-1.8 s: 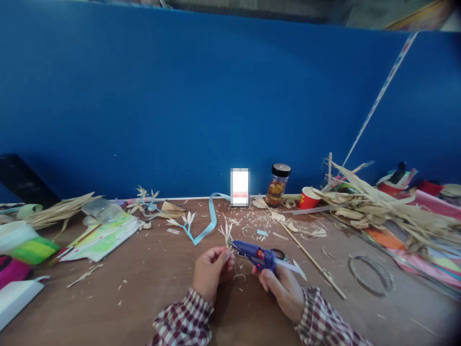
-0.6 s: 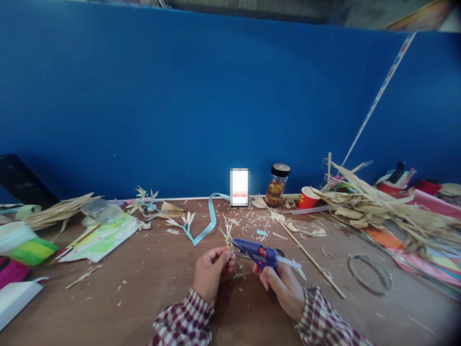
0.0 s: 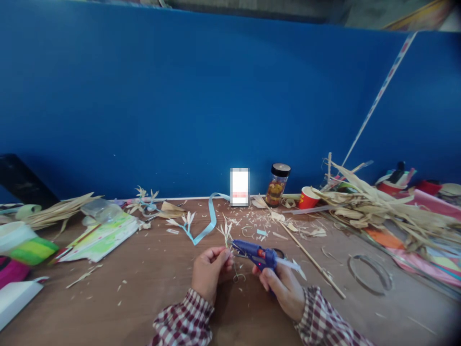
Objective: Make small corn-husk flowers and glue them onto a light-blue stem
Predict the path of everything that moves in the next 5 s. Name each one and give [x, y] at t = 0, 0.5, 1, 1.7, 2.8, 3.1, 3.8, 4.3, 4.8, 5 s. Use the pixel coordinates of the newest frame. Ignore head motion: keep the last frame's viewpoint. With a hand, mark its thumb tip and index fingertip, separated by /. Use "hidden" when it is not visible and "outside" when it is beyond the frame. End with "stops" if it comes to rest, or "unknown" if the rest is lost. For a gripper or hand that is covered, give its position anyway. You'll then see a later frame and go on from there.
blue hot glue gun: [261, 256] [260, 258] [260, 259] [260, 260] [318, 256] [391, 277] [388, 278] stops
corn-husk petal: [300, 271] [300, 271] [300, 271] [300, 271] [300, 271] [300, 271] [300, 271] [300, 267] [289, 247] [264, 246]
left hand: [229, 249]/[229, 250] [231, 251]/[230, 252] [231, 252]/[229, 252] [231, 251]/[229, 252] [234, 252]/[232, 250] [238, 257]/[234, 251] [235, 255]/[232, 249] [228, 250]/[228, 244] [232, 252]/[232, 248] [236, 254]/[234, 251]
right hand: [264, 267]/[256, 272] [263, 270]/[255, 273] [263, 269]/[255, 274] [262, 269]/[256, 275] [324, 270]/[319, 251] [401, 293]/[392, 272] [349, 273]/[342, 275] [295, 260]/[304, 268] [291, 248]/[290, 250] [265, 241]/[265, 241]

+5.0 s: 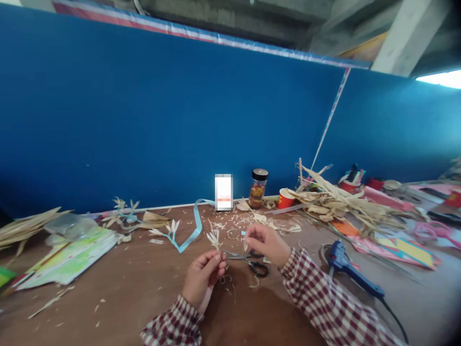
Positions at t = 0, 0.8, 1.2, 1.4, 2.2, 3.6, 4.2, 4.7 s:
small corn-husk flower: [215, 241] [220, 246] [222, 247] [221, 247] stops
corn-husk petal: [246, 244] [226, 240] stops
left hand: [220, 255]/[219, 253] [225, 257]/[224, 256] [225, 258]/[224, 257] [225, 258]/[226, 257] [226, 259]/[228, 262] [221, 259]/[225, 264] [221, 259]/[223, 254] [221, 260]/[223, 254]
right hand: [246, 240]/[246, 240] [227, 245]/[226, 247] [227, 246]/[227, 248] [227, 246]/[227, 248] [227, 248]/[227, 250] [221, 252]/[218, 254] [223, 251]/[220, 252] [223, 252]/[222, 253]

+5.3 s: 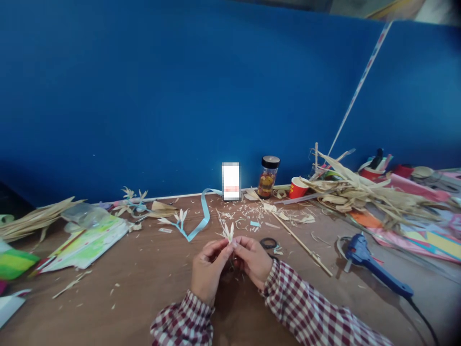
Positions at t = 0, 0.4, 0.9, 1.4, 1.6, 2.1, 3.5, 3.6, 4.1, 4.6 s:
left hand: [230, 249]/[229, 241] [230, 249]/[227, 243] [230, 252]/[228, 246] [231, 252]/[232, 249] [231, 251]/[231, 250] [232, 251]/[233, 251] [231, 248]/[228, 249] [231, 249]/[229, 248] [230, 249]/[228, 250] [230, 248]/[227, 253]

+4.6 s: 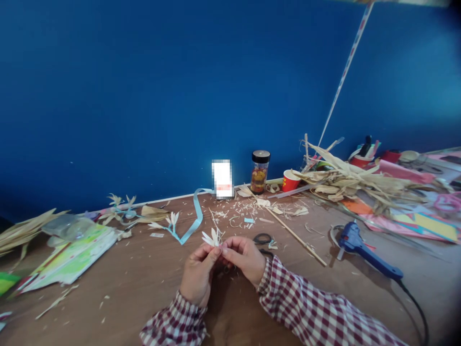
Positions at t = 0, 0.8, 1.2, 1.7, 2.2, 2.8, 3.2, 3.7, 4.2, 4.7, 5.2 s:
blue hot glue gun: [357, 243] [357, 243] [357, 243] [357, 243] [357, 243] [369, 242] [371, 228] [273, 253] [266, 252] [265, 250] [291, 252]
small corn-husk flower: [213, 239] [215, 238] [217, 239] [218, 239] [218, 239] [220, 238] [220, 237] [220, 238] [223, 239] [223, 238] [218, 237]
left hand: [222, 249]/[219, 254] [220, 249]/[220, 247] [221, 249]/[221, 249] [222, 249]/[222, 249] [224, 249]/[222, 248] [226, 251]/[223, 248] [225, 248]/[223, 247] [224, 250]/[226, 250] [227, 251]/[230, 252] [226, 252]/[229, 252] [220, 246]/[221, 247]
right hand: [222, 249]/[222, 254] [223, 247]/[223, 251] [225, 245]/[223, 246] [227, 240]/[227, 243] [340, 220]/[333, 217] [377, 252]/[374, 245] [356, 242]/[356, 241] [279, 264]/[275, 275] [270, 265]/[268, 276] [269, 265]/[267, 275] [299, 268]/[289, 258]

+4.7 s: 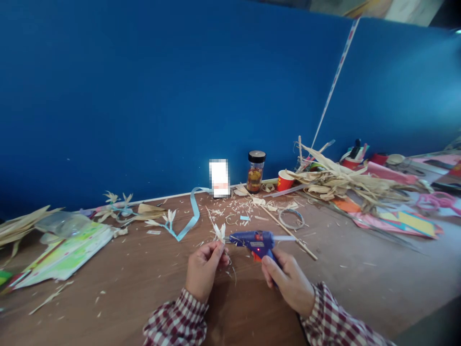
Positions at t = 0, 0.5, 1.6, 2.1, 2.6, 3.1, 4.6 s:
blue hot glue gun: [259, 243] [283, 244] [302, 221] stops
right hand: [263, 257]/[261, 267] [291, 259]/[282, 251] [327, 232]/[318, 215] [234, 235]/[229, 233] [227, 240]/[224, 241] [228, 243]/[226, 244] [228, 244]/[227, 247]

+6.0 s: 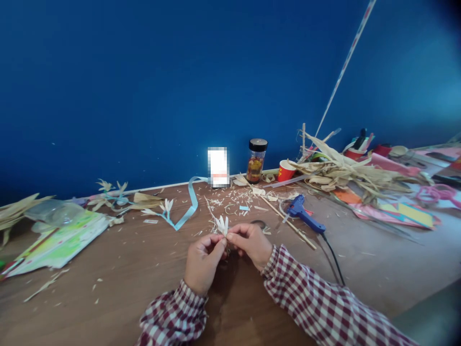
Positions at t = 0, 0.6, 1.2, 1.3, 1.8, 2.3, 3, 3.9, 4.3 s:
left hand: [227, 240]/[228, 241] [225, 238]/[226, 240] [226, 240]/[227, 243] [226, 240]/[227, 242] [226, 240]/[227, 242] [221, 235]/[220, 233] [223, 237]/[225, 233] stops

